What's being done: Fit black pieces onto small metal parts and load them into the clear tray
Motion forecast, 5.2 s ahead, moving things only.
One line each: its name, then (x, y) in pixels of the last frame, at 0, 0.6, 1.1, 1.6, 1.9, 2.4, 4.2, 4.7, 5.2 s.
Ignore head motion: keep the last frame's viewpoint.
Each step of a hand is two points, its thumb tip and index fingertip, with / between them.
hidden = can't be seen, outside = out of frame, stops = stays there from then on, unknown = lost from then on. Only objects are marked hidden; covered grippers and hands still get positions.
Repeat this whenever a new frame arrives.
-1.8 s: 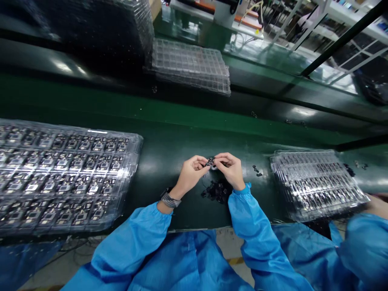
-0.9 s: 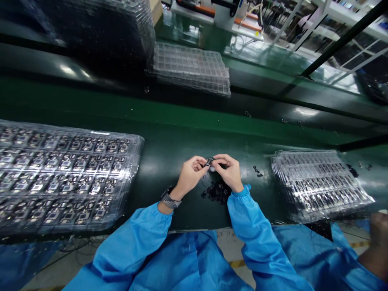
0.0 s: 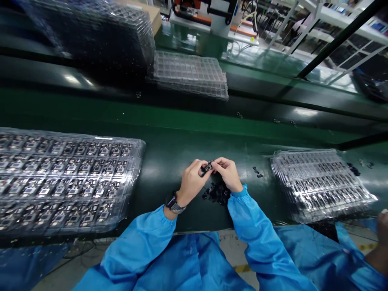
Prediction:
small metal part: (207, 167) (197, 154) (69, 185) hidden hidden hidden hidden hidden hidden
clear plastic tray: (189, 70) (189, 70) (189, 70) (189, 70) (189, 70) (189, 70) (189, 70) (189, 70) (193, 63)
left hand: (210, 171)/(209, 166) (198, 154)/(201, 155) (89, 186)/(83, 182) (62, 147)/(49, 147) (33, 165)/(31, 161) (74, 163)/(68, 156) unknown
right hand: (211, 163)/(213, 166) (208, 167)/(203, 176) (201, 177)/(202, 182) (201, 176)/(202, 182) (200, 176)/(202, 182) (200, 176)/(203, 181) (219, 158)/(219, 161) stops

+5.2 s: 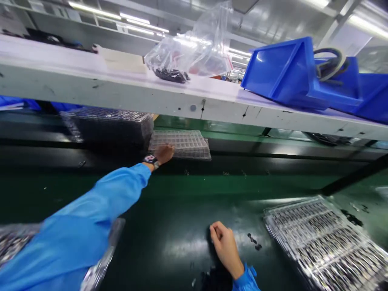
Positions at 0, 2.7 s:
clear plastic tray: (179, 141) (138, 180)
left hand: (173, 152)/(173, 152) (2, 236)/(24, 220)
right hand: (209, 225)/(209, 235) (216, 223)/(216, 223)

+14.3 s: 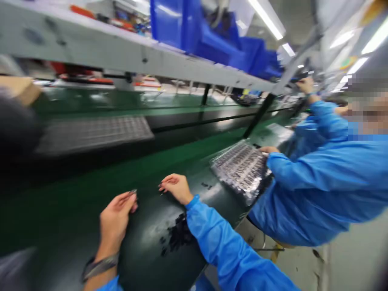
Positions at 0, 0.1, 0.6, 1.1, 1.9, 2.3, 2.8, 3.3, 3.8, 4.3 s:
small metal part: hidden (133, 193) (142, 195) (144, 197) (150, 201) (148, 200) (148, 200) (148, 201) (150, 202) (149, 198)
small black piece: (160, 187) (161, 185) (158, 189) (153, 195) (154, 199) (152, 199) (152, 198) stops
right hand: (157, 186)/(163, 184) (159, 186)/(162, 183) (158, 188)/(161, 186) (154, 193)/(158, 190) (152, 199)/(154, 197) (150, 202)/(151, 199) (151, 200)/(152, 198) (154, 195)/(156, 194) (156, 195)/(158, 192) (153, 197)/(155, 195)

